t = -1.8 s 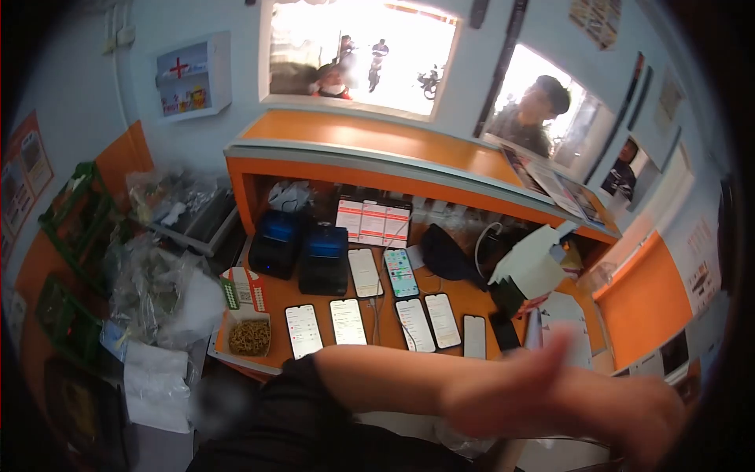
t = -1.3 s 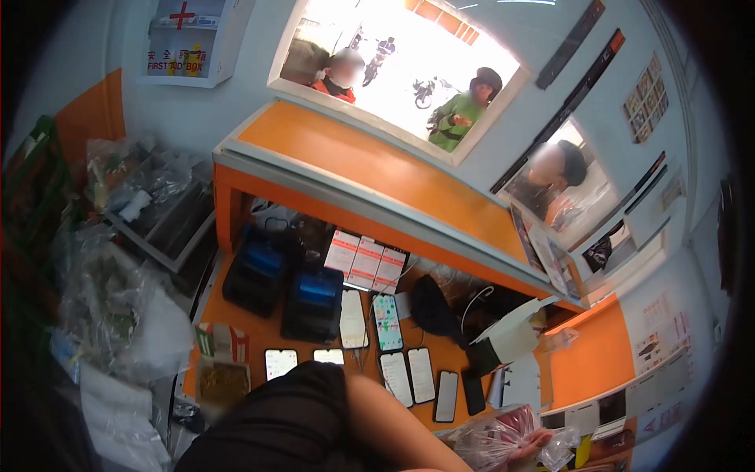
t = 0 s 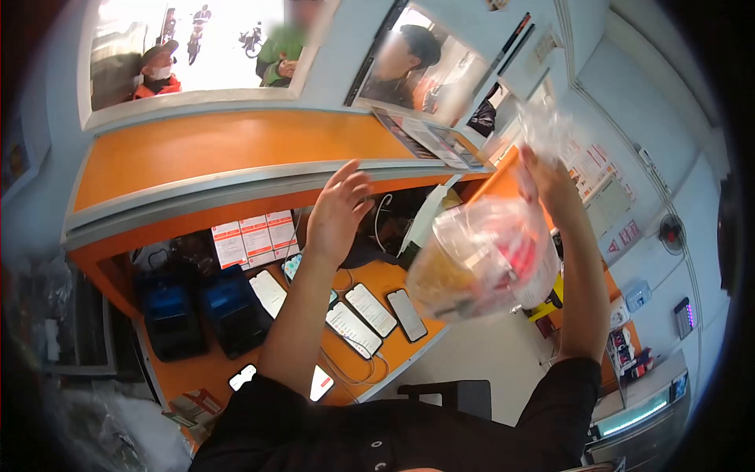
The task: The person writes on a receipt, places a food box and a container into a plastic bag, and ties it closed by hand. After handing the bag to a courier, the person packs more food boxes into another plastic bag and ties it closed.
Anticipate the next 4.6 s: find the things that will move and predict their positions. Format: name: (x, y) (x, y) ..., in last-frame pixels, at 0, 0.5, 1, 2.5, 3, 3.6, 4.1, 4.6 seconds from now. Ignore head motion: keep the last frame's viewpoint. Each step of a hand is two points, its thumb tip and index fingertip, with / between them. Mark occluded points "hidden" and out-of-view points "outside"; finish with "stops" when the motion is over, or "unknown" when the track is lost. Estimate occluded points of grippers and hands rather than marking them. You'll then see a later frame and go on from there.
tied plastic bag of food with receipt: (484, 260) (423, 214) (417, 206) (258, 91) hidden hidden hidden hidden
left hand: (344, 189)/(363, 170) (350, 211)/(395, 191) (352, 203)/(384, 186) (216, 124)/(196, 110) (354, 454)/(350, 445) unknown
right hand: (523, 145)/(523, 172) (452, 94)/(458, 138) (438, 87)/(440, 134) (265, 143)/(257, 128) (248, 375)/(236, 372) unknown

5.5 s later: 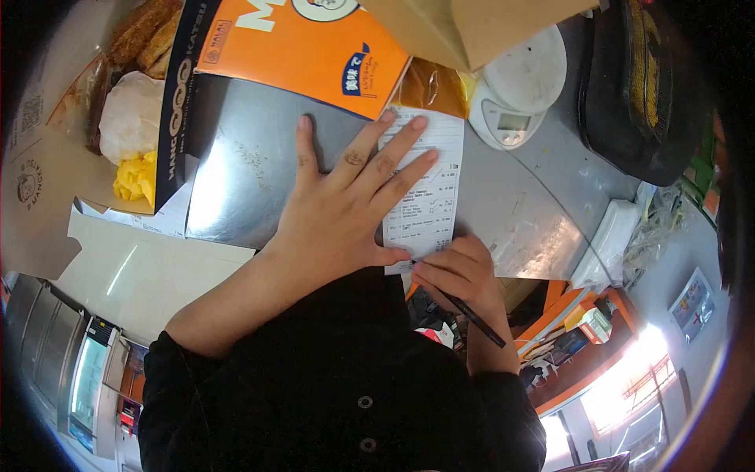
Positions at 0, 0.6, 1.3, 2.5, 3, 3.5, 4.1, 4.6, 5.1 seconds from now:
black pen: (462, 307) (460, 276) (592, 210) stops
long white receipt: (422, 192) (427, 205) (588, 215) stops
closed orange katsu box: (304, 47) (304, 47) (341, 120) (525, 165) (570, 197) (513, 155) stops
brown kraft paper container: (472, 24) (472, 24) (385, 217) (488, 225) (576, 231) stops
brown sauce packet: (434, 87) (434, 87) (434, 87) (588, 225) hidden hidden hidden hidden hidden
open katsu box with chicken, rice and egg: (132, 106) (132, 106) (132, 106) (132, 106) (132, 106) (132, 106) (124, 90) (108, 96) (124, 115)
left hand: (395, 255)/(431, 159) (388, 130)/outside (376, 293)/(311, 255) (460, 317)/(455, 257) (532, 291)/(604, 212) unknown
right hand: (423, 268)/(430, 265) (445, 275)/(458, 265) (613, 217)/(629, 192) (601, 204)/(610, 181) (586, 195)/(594, 174) (658, 224)/(673, 200) unknown

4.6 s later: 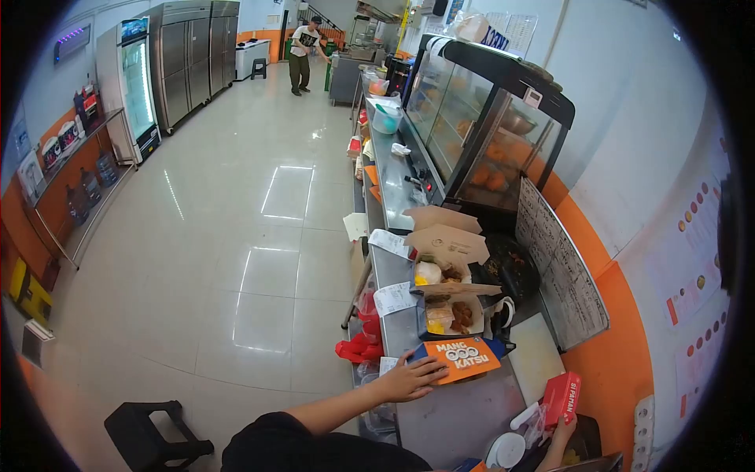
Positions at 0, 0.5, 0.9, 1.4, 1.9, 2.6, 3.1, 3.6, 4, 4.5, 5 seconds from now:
closed orange katsu box: (474, 466) (474, 466) (474, 466) (474, 466) (474, 466) (474, 466) (474, 466) (474, 466) (474, 466) (474, 466) outside
white and orange noodle box: hidden hidden hidden hidden outside (457, 442) stops
left hand: (427, 387)/(443, 371) (385, 406)/(405, 402) (494, 469)/outside outside (499, 457)/(512, 443) (458, 426)/(461, 414) outside outside outside outside outside
right hand: (563, 415)/(574, 411) (557, 442)/(578, 431) unknown

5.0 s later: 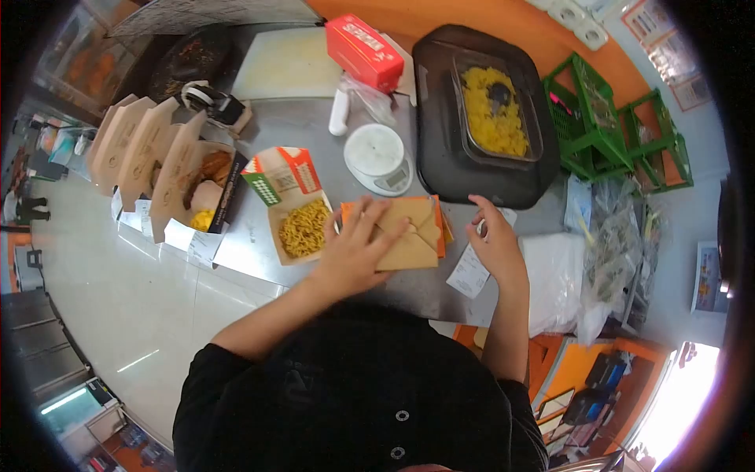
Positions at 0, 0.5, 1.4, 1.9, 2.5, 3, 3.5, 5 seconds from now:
black pen: (483, 228) (490, 239) (501, 258) stops
closed orange katsu box: (389, 227) (361, 237) stops
white and orange noodle box: (300, 224) (300, 224) (284, 240) (271, 225) (279, 225) (280, 221) (278, 219) (274, 227)
left hand: (390, 271)/(400, 220) (269, 207)/(228, 181) (267, 270)/(275, 255) (270, 248)/(251, 220) (259, 246)/(270, 234) (269, 254)/(273, 233) (285, 252)/(279, 220) (269, 261)/(248, 221)
right hand: (476, 232)/(478, 210) (463, 233)/(464, 222) (310, 292)/(311, 282) (282, 226)/(284, 193) (303, 220)/(291, 197) (280, 252)/(292, 239) (306, 233)/(310, 225) (257, 113)/(261, 112)

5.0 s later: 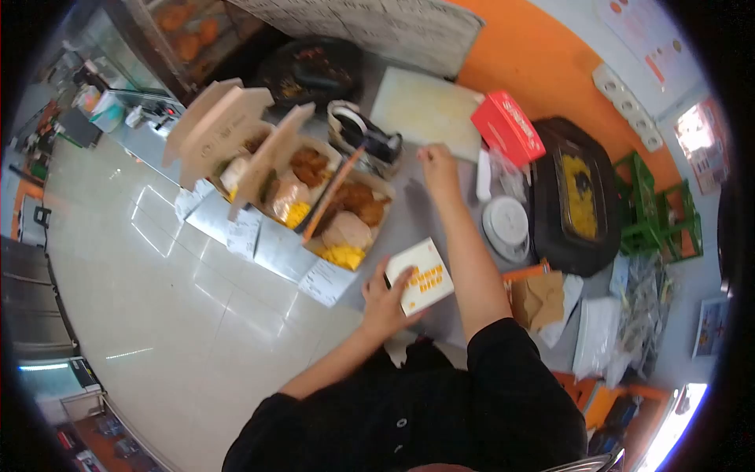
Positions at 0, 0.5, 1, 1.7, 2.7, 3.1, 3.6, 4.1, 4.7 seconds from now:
white and orange noodle box: (419, 276) (438, 278) (443, 280) (442, 286) (549, 288) (560, 297) stops
left hand: (422, 310)/(412, 269) (435, 287)/(418, 265) (441, 288)/(424, 268) (440, 295)/(422, 277) (535, 334)/(548, 287) (544, 320)/(547, 282) (605, 366)/(613, 361) (591, 373)/(611, 359) (617, 366)/(623, 341)
right hand: (419, 159)/(422, 159) (450, 300)/(471, 269) (462, 311)/(486, 281) (453, 297)/(476, 282) (576, 314)/(584, 303) (606, 332)/(609, 330) (591, 360)/(593, 359) (601, 366)/(604, 362) (658, 368)/(657, 366)

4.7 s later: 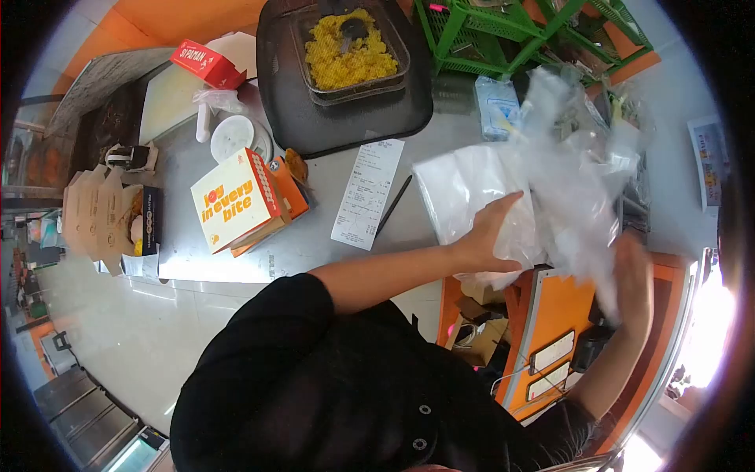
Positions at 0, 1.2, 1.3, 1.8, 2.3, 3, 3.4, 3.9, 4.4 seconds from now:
clear plastic bag: (578, 212) (277, 361) (270, 361) (290, 368) (269, 365) (288, 337) (325, 350) (470, 374) (567, 185)
left hand: (517, 258)/(519, 207) (288, 386)/(293, 373) (292, 385)/(289, 372) (280, 360)/(276, 358) (259, 387)/(248, 381) (239, 339)/(234, 339) (272, 354)/(270, 341) (425, 352)/(427, 341) (560, 94)/(525, 52)
right hand: (628, 248)/(628, 240) (378, 313)/(378, 304) (303, 387)/(305, 372) (323, 378)/(325, 375) (274, 364)/(279, 334) (347, 314)/(345, 312) (346, 371)/(337, 358) (548, 337)/(547, 310) (642, 192)/(646, 189)

